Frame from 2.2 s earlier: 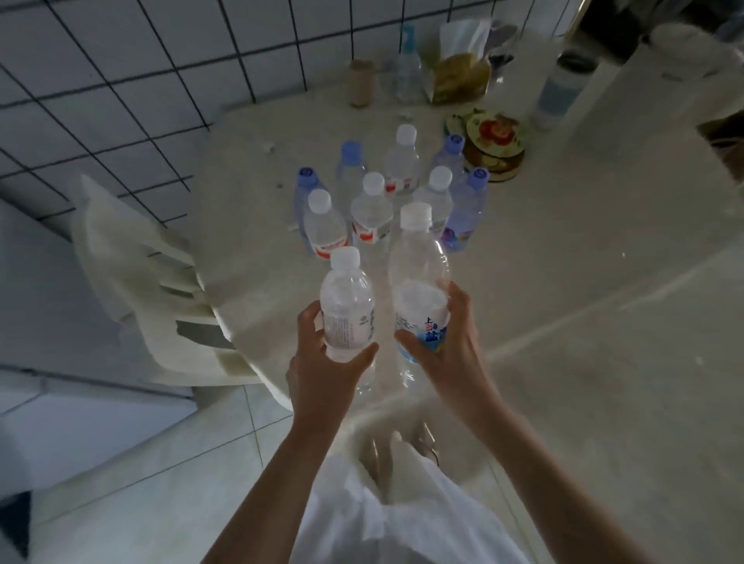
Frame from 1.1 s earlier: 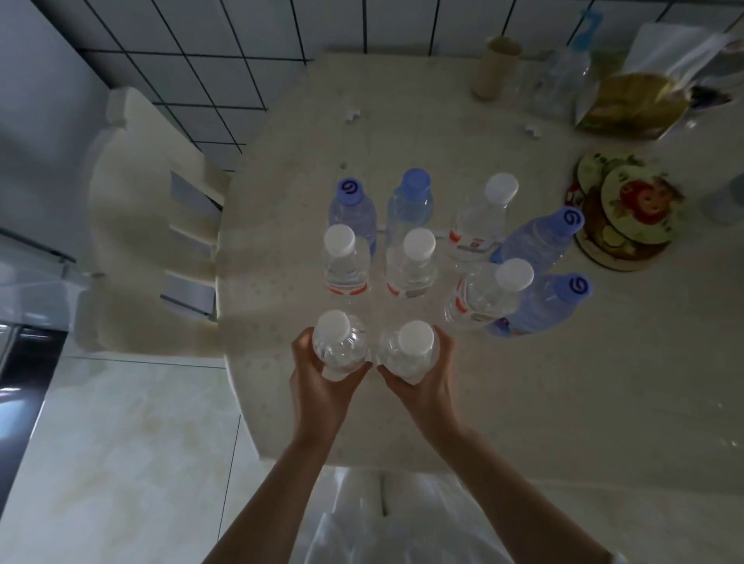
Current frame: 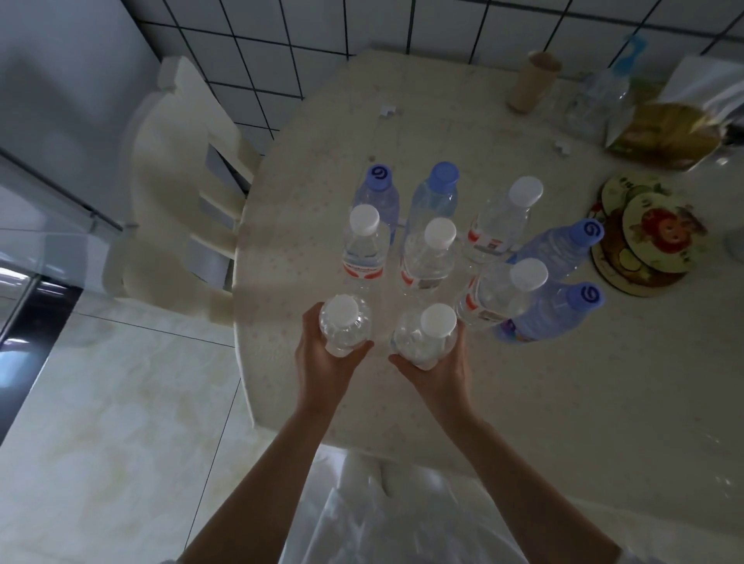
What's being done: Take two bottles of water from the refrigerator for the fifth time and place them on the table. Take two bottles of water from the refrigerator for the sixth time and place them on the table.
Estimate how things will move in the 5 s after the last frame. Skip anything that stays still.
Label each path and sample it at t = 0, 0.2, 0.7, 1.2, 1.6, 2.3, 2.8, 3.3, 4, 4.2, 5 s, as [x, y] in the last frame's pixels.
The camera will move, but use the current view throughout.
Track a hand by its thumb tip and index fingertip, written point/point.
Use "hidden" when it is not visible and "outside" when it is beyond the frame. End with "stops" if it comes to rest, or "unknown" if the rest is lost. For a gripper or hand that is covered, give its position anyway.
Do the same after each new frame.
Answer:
left hand: [375, 343]/[328, 305] [372, 343]/[332, 309] [272, 449]/[269, 433] outside outside outside outside outside outside outside outside
right hand: [389, 362]/[435, 317] [395, 364]/[437, 318] [368, 445]/[379, 415] outside outside outside outside outside outside outside outside

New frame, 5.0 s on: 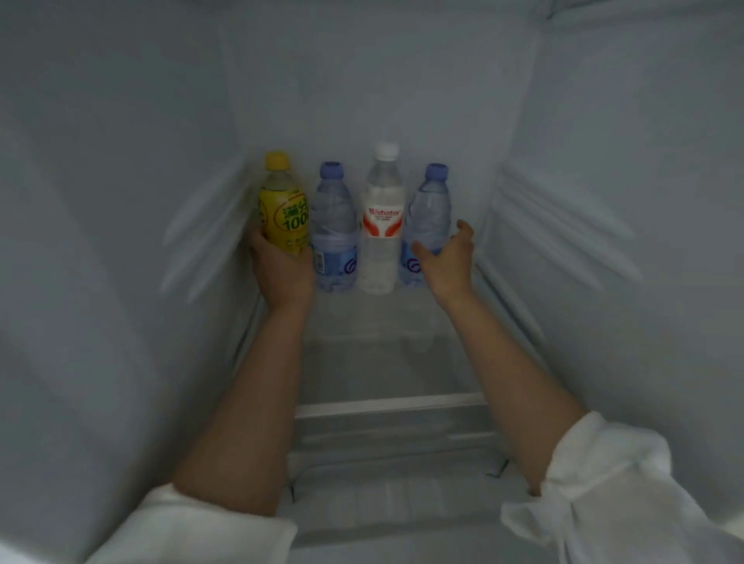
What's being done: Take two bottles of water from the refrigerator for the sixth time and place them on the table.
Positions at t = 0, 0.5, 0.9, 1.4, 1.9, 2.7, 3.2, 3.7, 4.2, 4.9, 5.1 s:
yellow-labeled bottle with yellow cap: [284, 219] [281, 223] [280, 238] [310, 253] [399, 407] hidden hidden hidden hidden hidden hidden
blue Ganten water bottle: [427, 227] [428, 227] [446, 233] [485, 255] [584, 468] hidden hidden hidden hidden hidden hidden
left hand: [305, 239]/[269, 233] [303, 242]/[271, 239] [309, 258]/[274, 256] [350, 276]/[303, 262] [441, 438]/[393, 397] unknown
right hand: [413, 242]/[459, 225] [405, 243]/[436, 230] [414, 248]/[456, 237] [445, 276]/[498, 255] [503, 497]/[591, 470] unknown

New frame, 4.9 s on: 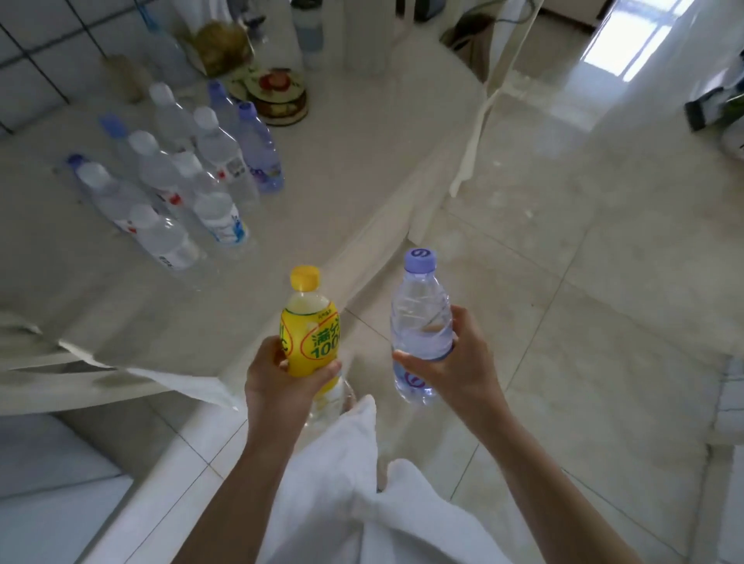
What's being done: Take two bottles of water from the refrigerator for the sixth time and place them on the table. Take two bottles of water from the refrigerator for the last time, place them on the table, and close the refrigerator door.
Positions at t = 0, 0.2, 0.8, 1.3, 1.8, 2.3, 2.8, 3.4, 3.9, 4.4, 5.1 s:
yellow-labeled bottle with yellow cap: [310, 338] [299, 273] [267, 173] [254, 172] [255, 183] [252, 183] [255, 180] [255, 180] [255, 180] [255, 180] hidden
blue Ganten water bottle: [421, 327] [391, 258] [335, 172] [299, 155] [289, 164] [291, 171] [289, 166] [289, 166] [289, 166] [289, 166] hidden
left hand: [337, 364]/[304, 351] [325, 297]/[292, 287] [297, 185]/[264, 188] [278, 177]/[249, 181] [275, 181]/[237, 190] [274, 181]/[243, 194] [278, 197]/[247, 205] [318, 229]/[305, 228] [417, 317]/[400, 312] [500, 473]/[490, 471] outside
right hand: [396, 359]/[429, 315] [375, 292]/[398, 257] [324, 192]/[340, 180] [296, 170]/[307, 164] [288, 176]/[296, 171] [285, 180]/[293, 179] [294, 180]/[294, 155] [342, 205]/[334, 194] [430, 269]/[408, 264] [473, 400]/[440, 397] outside

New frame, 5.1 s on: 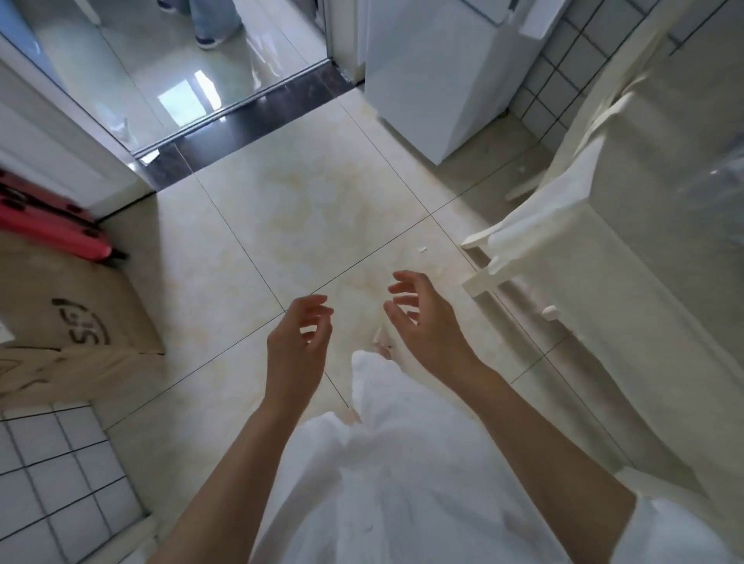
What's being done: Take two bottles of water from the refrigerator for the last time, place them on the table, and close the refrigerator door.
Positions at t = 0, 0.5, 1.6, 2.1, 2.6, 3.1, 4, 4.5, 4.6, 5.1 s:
left hand: [323, 318]/[327, 303] [293, 138]/[300, 123] outside outside outside outside outside outside outside outside
right hand: [386, 301]/[392, 275] [349, 100]/[353, 85] outside outside outside outside outside outside outside outside

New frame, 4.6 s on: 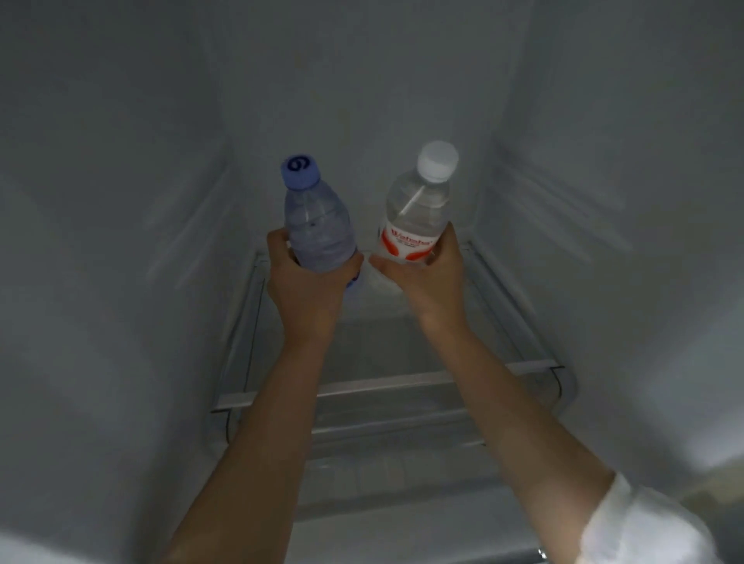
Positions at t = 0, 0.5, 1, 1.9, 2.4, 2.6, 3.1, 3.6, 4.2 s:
blue Ganten water bottle: [319, 224] [339, 333] outside hidden hidden hidden hidden hidden hidden
clear Wahaha bottle with red label: [413, 221] [503, 375] outside hidden hidden hidden hidden hidden hidden
left hand: [358, 251]/[312, 243] [394, 374]/[333, 337] outside unknown
right hand: [370, 259]/[411, 224] [436, 422]/[501, 366] outside unknown

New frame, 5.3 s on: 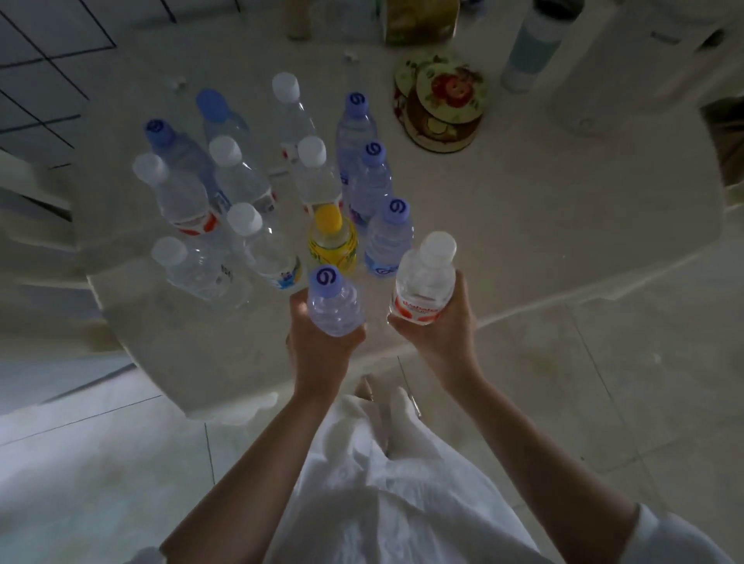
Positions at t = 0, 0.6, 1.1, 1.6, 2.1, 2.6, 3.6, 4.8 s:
clear Wahaha bottle with red label: [422, 285] [404, 281] [407, 283] [407, 283] [407, 283] [407, 283] hidden hidden
left hand: [367, 327]/[324, 301] [375, 314]/[331, 293] [381, 319]/[334, 290] [340, 368]/[323, 347] [240, 516]/[233, 503] outside outside outside
right hand: [389, 319]/[427, 279] [383, 311]/[403, 265] [387, 316]/[406, 267] [419, 349]/[423, 320] [308, 462]/[299, 436] outside outside unknown

